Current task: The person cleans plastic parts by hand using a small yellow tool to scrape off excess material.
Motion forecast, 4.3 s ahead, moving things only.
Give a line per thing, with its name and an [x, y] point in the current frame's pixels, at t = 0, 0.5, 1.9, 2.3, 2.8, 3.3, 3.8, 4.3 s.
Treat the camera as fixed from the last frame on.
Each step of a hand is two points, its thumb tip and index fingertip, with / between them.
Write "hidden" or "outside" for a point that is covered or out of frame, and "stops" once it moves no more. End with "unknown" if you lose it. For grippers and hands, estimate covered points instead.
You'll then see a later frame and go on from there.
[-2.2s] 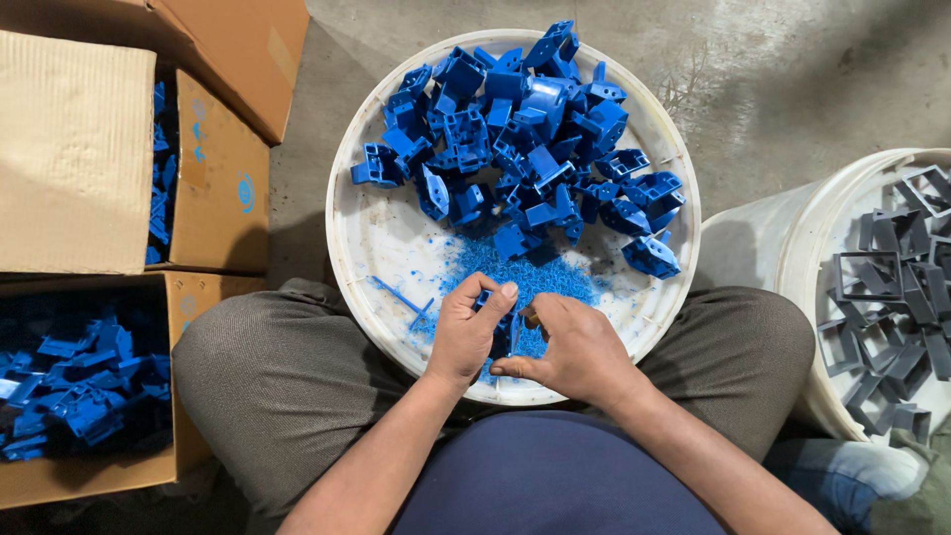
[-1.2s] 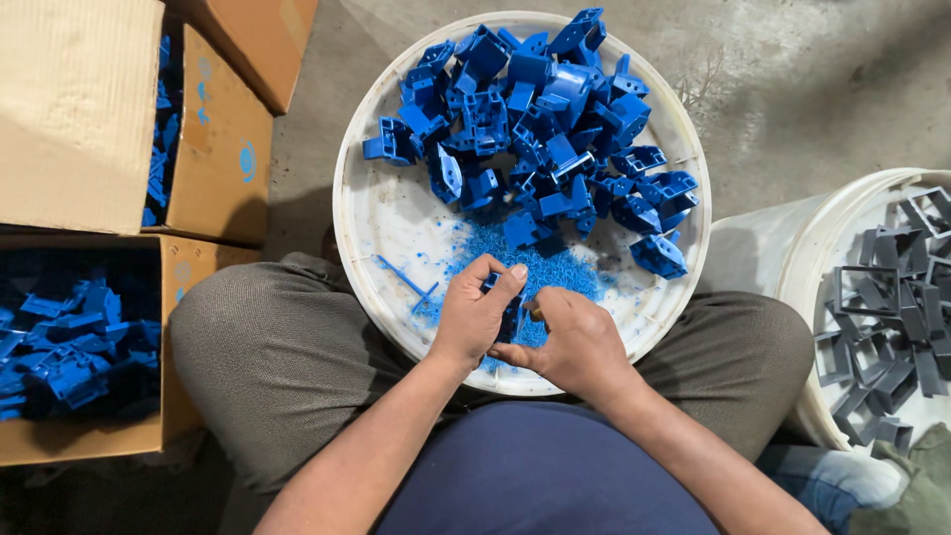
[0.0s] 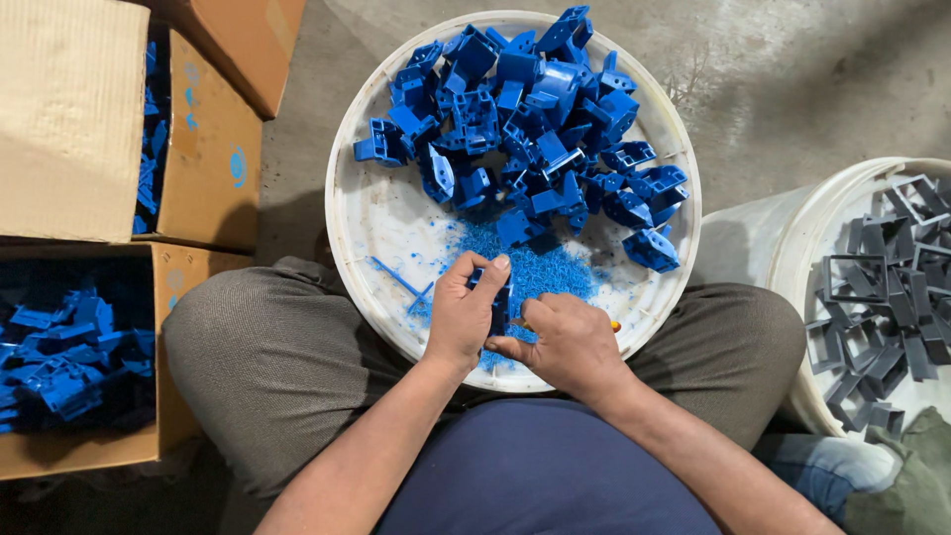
small yellow utility knife: [562, 324] [535, 308] hidden hidden [543, 307] stops
left hand: [502, 263]/[500, 283] [473, 261]/[482, 271] [494, 262]/[492, 281] [502, 263]/[497, 284] [487, 251]/[483, 276] stops
right hand: [488, 349]/[539, 331] [496, 329]/[533, 325] [539, 275]/[544, 282] [527, 279]/[535, 288] [504, 331]/[527, 298] [496, 340]/[527, 307] stops

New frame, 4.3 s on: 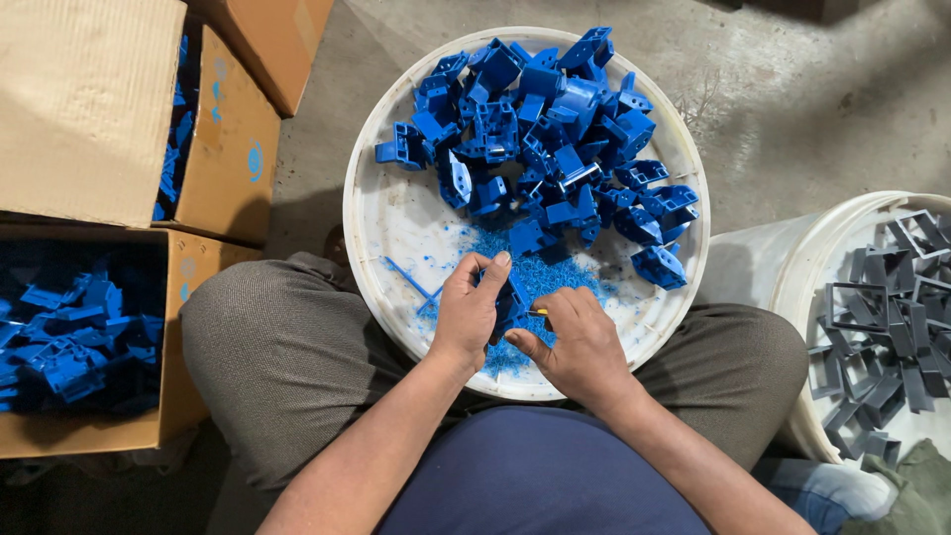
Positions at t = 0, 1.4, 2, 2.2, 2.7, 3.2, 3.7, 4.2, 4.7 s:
blue plastic housing part: [507, 305] [507, 302] [514, 314] [511, 308] [505, 311] [512, 303] [427, 277] [455, 291] [489, 279]
small yellow utility knife: [544, 312] [553, 319] [576, 324] [573, 325] [557, 336] [546, 303] [526, 348] [486, 320] [514, 313]
left hand: [501, 256]/[498, 280] [508, 256]/[500, 282] [524, 271]/[508, 293] [521, 265]/[513, 287] [506, 259]/[503, 281] [494, 282]/[509, 292] [406, 252]/[408, 258] [443, 269]/[434, 275] [476, 254]/[474, 256]
right hand: [504, 344]/[535, 314] [505, 346]/[539, 313] [503, 357]/[546, 342] [502, 354]/[550, 341] [502, 352]/[546, 342] [524, 306]/[521, 307] [521, 347]/[494, 333] [496, 335]/[487, 341] [513, 336]/[510, 306]

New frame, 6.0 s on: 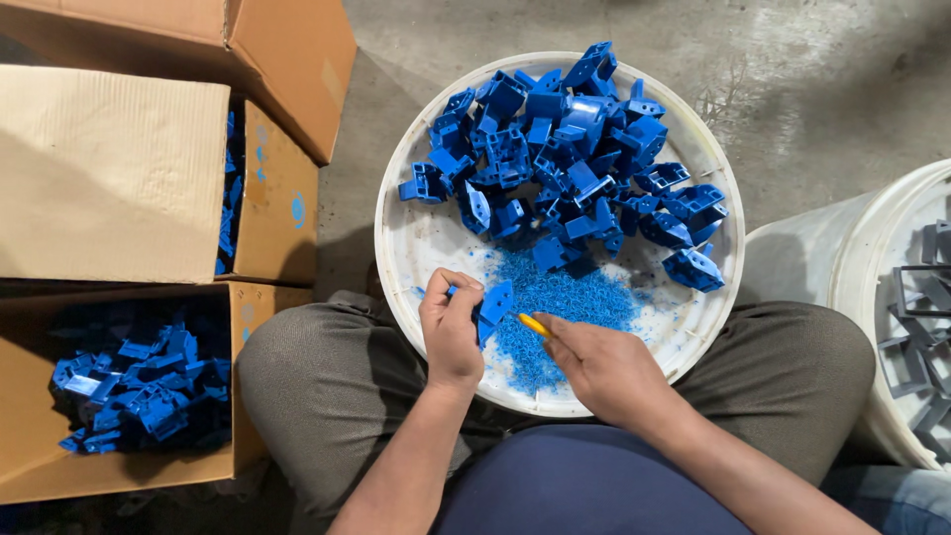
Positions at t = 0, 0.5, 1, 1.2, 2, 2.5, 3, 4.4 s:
blue plastic housing part: [493, 308] [501, 304] [492, 308] [497, 312] [498, 318] [492, 316] [529, 315] [522, 334]
small yellow utility knife: [538, 327] [538, 323] [537, 337] [525, 328] [519, 347] [523, 330] [575, 302] [550, 346]
left hand: [474, 288]/[472, 293] [492, 286]/[487, 274] [479, 285]/[475, 289] [486, 288]/[481, 297] [485, 296]/[480, 305] [480, 295]/[476, 304] [546, 330]/[539, 297] [564, 370]/[537, 323]
right hand: [546, 346]/[536, 313] [550, 340]/[538, 318] [552, 355]/[533, 317] [549, 355]/[524, 313] [540, 367]/[516, 335] [547, 363]/[526, 324] [558, 323]/[556, 321] [564, 364]/[558, 334]

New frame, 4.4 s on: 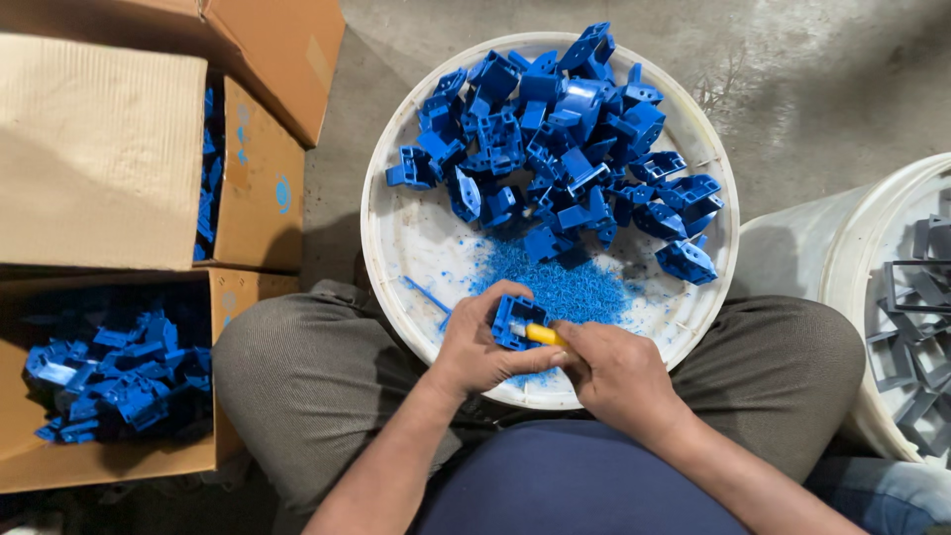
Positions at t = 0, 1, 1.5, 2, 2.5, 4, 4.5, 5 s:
small yellow utility knife: [545, 336] [565, 321] [557, 341] stops
left hand: [559, 361]/[532, 312] [560, 341]/[528, 303] [560, 363]/[536, 317] [558, 362]/[536, 317] [562, 354]/[538, 313] [534, 340]/[522, 301] stops
right hand: [559, 354]/[554, 324] [566, 334]/[555, 320] [564, 353]/[563, 334] [562, 353]/[563, 333] [563, 353]/[559, 329] [563, 341]/[562, 335] [559, 339]/[564, 341] [560, 341]/[565, 342]

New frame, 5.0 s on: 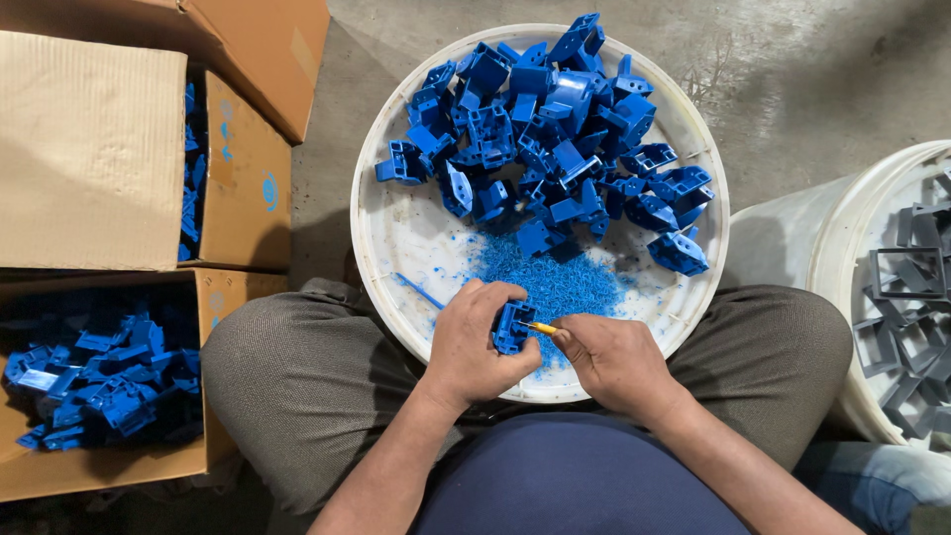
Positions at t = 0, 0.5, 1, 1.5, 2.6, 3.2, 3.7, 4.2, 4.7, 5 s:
left hand: [530, 339]/[521, 300] [530, 340]/[522, 301] [535, 341]/[520, 303] [561, 334]/[520, 302] [557, 342]/[524, 304] [553, 345]/[531, 309] stops
right hand: [554, 334]/[559, 335] [552, 335]/[559, 340] [548, 343]/[540, 317] [555, 333]/[545, 304] [558, 343]/[549, 329] [558, 342]/[553, 315] stops

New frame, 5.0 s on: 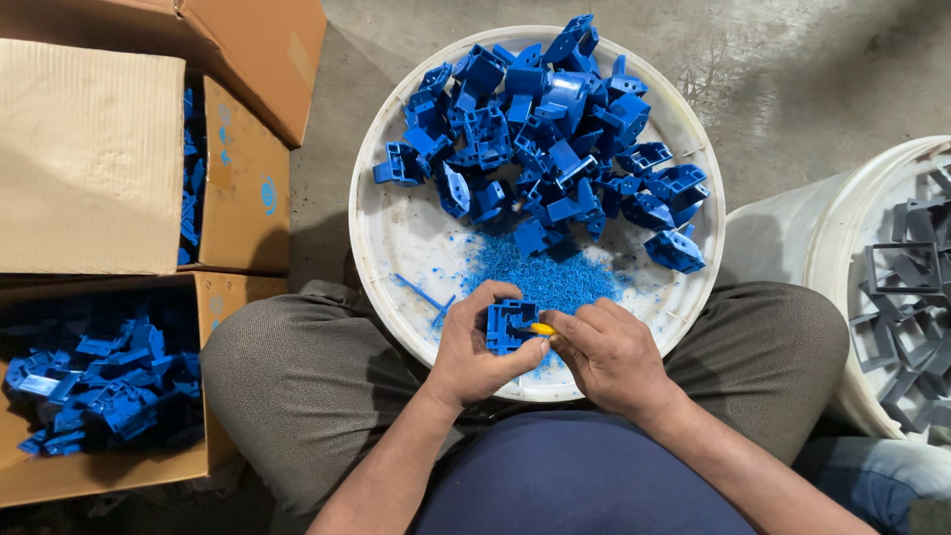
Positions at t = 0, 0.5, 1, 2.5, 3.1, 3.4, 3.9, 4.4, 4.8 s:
small yellow utility knife: [544, 328] [544, 329] [544, 330] [545, 329] [545, 332] [542, 348] [545, 341] [543, 351] [547, 350]
left hand: [545, 346]/[525, 309] [545, 346]/[526, 308] [545, 349]/[526, 309] [547, 346]/[527, 306] [539, 347]/[527, 308] [538, 365]/[533, 322] [537, 359]/[529, 316] [539, 365]/[535, 323] [544, 363]/[537, 323]
right hand: [548, 340]/[544, 317] [547, 340]/[544, 317] [548, 341]/[545, 318] [551, 341]/[547, 313] [551, 341]/[544, 320] [552, 355]/[544, 345] [550, 353]/[548, 337] [550, 356]/[550, 350] [552, 366]/[551, 345]

